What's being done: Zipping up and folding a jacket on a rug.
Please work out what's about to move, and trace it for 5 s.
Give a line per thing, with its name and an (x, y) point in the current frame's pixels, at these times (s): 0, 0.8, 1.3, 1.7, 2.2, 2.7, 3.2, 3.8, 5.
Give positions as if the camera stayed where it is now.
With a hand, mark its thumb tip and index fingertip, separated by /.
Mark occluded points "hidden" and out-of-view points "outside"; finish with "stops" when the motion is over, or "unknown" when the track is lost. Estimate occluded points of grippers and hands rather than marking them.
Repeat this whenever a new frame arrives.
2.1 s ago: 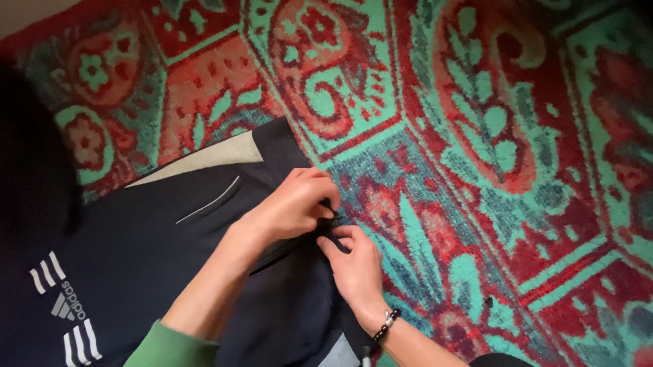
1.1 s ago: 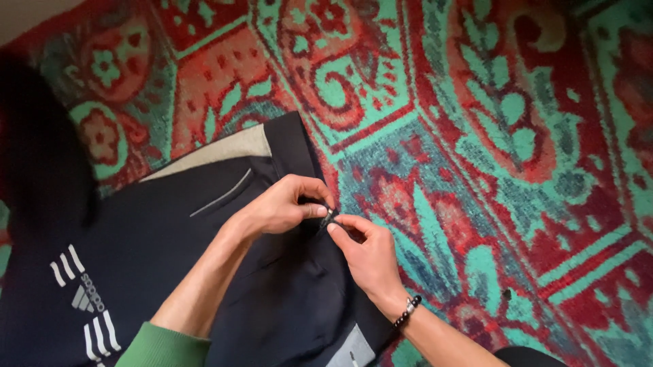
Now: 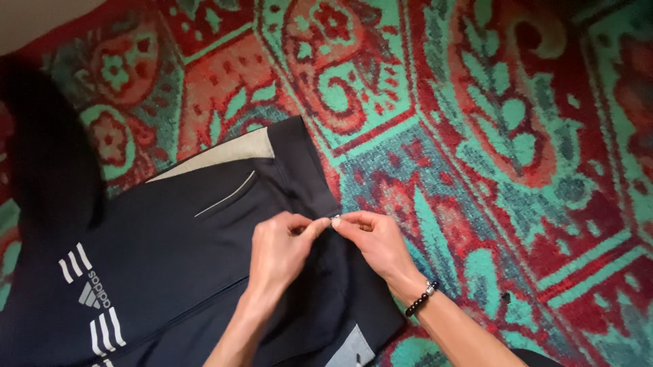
navy Adidas zip jacket: (179, 285) (172, 291) (174, 289) (174, 291) (179, 287) (171, 283) (190, 290) (189, 294) (209, 291)
left hand: (326, 224)/(316, 229) (333, 207)/(333, 205) (325, 219)/(331, 212) (330, 221)/(334, 217) (319, 219)/(333, 222) (312, 220)/(326, 228) (324, 228)/(324, 225) (326, 228)/(328, 233) (203, 301)/(207, 303)
right hand: (336, 225)/(336, 222) (336, 231)/(335, 225) (334, 228)/(331, 219) (334, 229)/(331, 225) (340, 224)/(336, 222) (341, 226)/(337, 221) (338, 220)/(338, 214) (336, 223)/(336, 215) (379, 201)/(380, 197)

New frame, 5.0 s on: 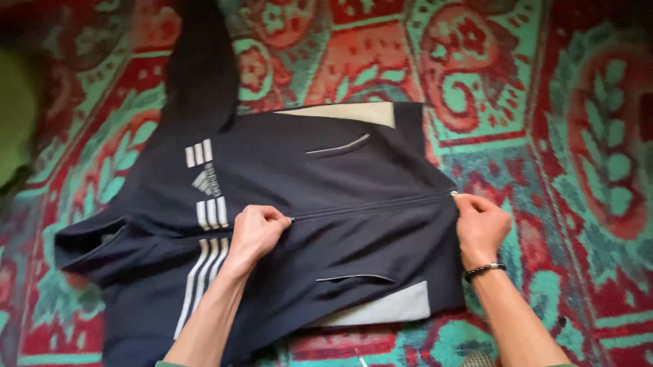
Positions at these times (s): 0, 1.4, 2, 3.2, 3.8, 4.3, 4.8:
navy Adidas zip jacket: (291, 216) (259, 223) (275, 202) hidden (143, 95) hidden (194, 124)
left hand: (287, 221)/(287, 225) (108, 257)/(115, 259) (226, 125)/(244, 102) unknown
right hand: (459, 199)/(460, 197) (248, 233)/(264, 199) (360, 124)/(355, 80) unknown

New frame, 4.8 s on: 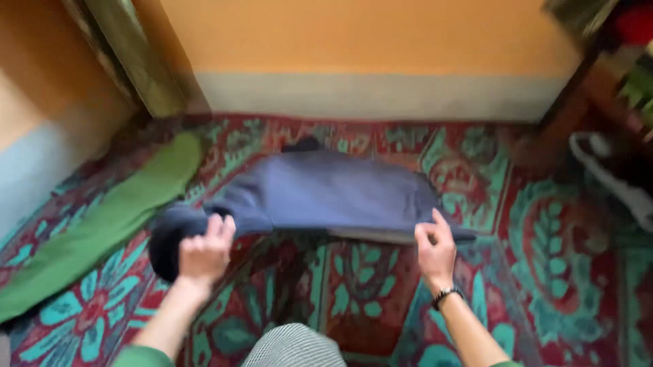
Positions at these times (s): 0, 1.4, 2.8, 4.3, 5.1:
navy Adidas zip jacket: (321, 194) (338, 240) (345, 256) (323, 294) (324, 297)
left hand: (221, 237)/(229, 219) (314, 234)/(313, 218) (248, 329)/(235, 316) outside outside
right hand: (419, 229)/(417, 232) (433, 233)/(452, 239) (438, 284)/(462, 277) outside outside

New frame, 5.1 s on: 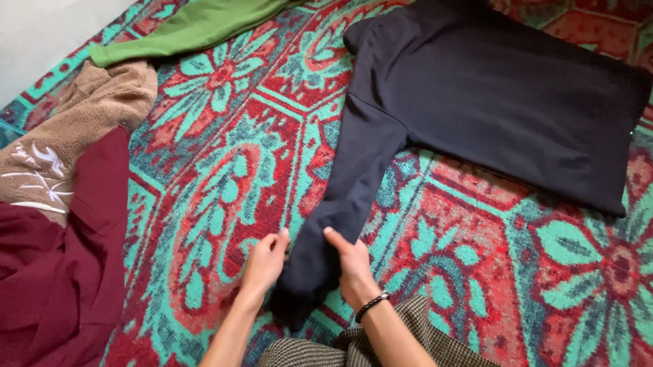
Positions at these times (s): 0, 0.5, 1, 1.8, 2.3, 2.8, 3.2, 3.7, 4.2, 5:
navy Adidas zip jacket: (485, 94) (481, 96) (482, 99) (484, 95) (491, 101) (486, 107) (484, 109) (481, 99) (481, 99) (488, 94)
left hand: (286, 230)/(290, 251) (304, 226)/(310, 243) (344, 167)/(332, 168) (355, 160)/(331, 158) (307, 269)/(293, 260) (306, 289)/(293, 284) (310, 256)/(301, 260) (344, 204)/(347, 189) (372, 180)/(377, 159) (395, 151)/(407, 143)
right hand: (326, 230)/(326, 227) (321, 260)/(322, 253) (381, 170)/(378, 183) (396, 158)/(400, 177) (317, 267)/(329, 261) (322, 310)/(334, 322) (351, 249)/(360, 283) (378, 208)/(380, 192) (376, 193)/(384, 168) (574, 205)/(566, 183)

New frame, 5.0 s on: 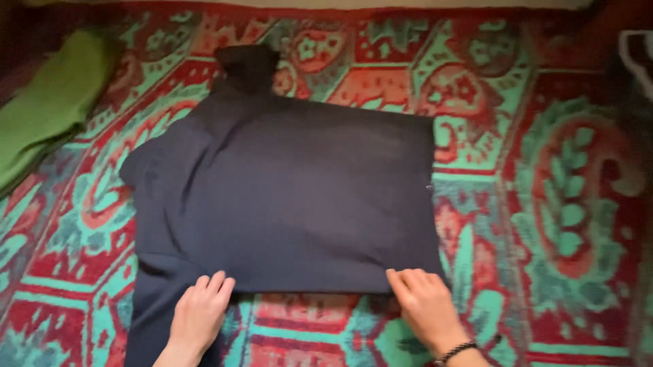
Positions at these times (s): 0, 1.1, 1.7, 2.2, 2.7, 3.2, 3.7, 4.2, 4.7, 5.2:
navy Adidas zip jacket: (291, 199) (268, 186) (273, 176) (292, 178) (282, 206) (270, 228) (278, 223) (273, 226) (274, 204) (272, 220)
left hand: (216, 301)/(226, 286) (166, 144)/(163, 156) (241, 145)/(229, 122) (289, 115)/(287, 104) (229, 153)/(232, 150) (219, 207)/(228, 198) (288, 179)/(287, 160) (283, 229)/(291, 199) (215, 126)/(225, 122) (224, 190)/(237, 184)
right hand: (405, 294)/(391, 273) (259, 154)/(275, 130) (328, 139)/(331, 123) (382, 126)/(387, 113) (407, 175)/(398, 170) (410, 225)/(396, 221) (366, 184)/(378, 161) (377, 236)/(375, 197) (419, 115)/(409, 111) (403, 197)/(396, 197)

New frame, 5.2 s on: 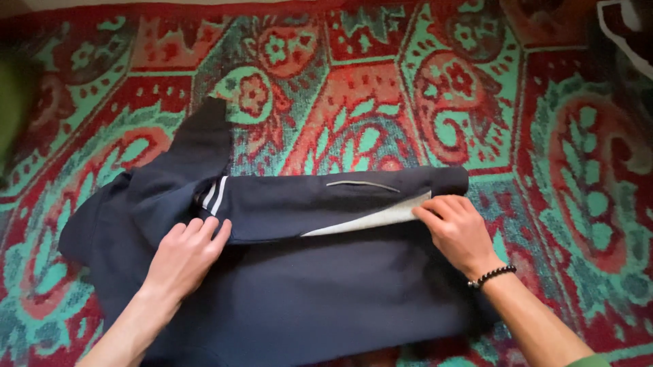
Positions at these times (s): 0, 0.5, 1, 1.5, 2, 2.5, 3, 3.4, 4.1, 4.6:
navy Adidas zip jacket: (276, 265) (278, 265) (275, 264) (276, 269) (289, 259) (264, 271) (272, 277) (290, 280) (305, 272) (306, 268)
left hand: (209, 238)/(224, 227) (299, 205)/(296, 179) (294, 236)/(280, 187) (294, 236)/(283, 190) (160, 198)/(117, 177) (87, 271)/(92, 225) (170, 315)/(157, 315) (244, 285)/(233, 270) (120, 262)/(143, 254) (178, 199)/(170, 178)
right hand: (427, 214)/(418, 214) (367, 199)/(369, 171) (349, 250)/(349, 185) (343, 235)/(347, 184) (201, 187)/(213, 192) (145, 291)/(142, 240) (213, 265)/(216, 263) (283, 283)/(281, 254) (332, 231)/(323, 229) (318, 240)/(324, 230)

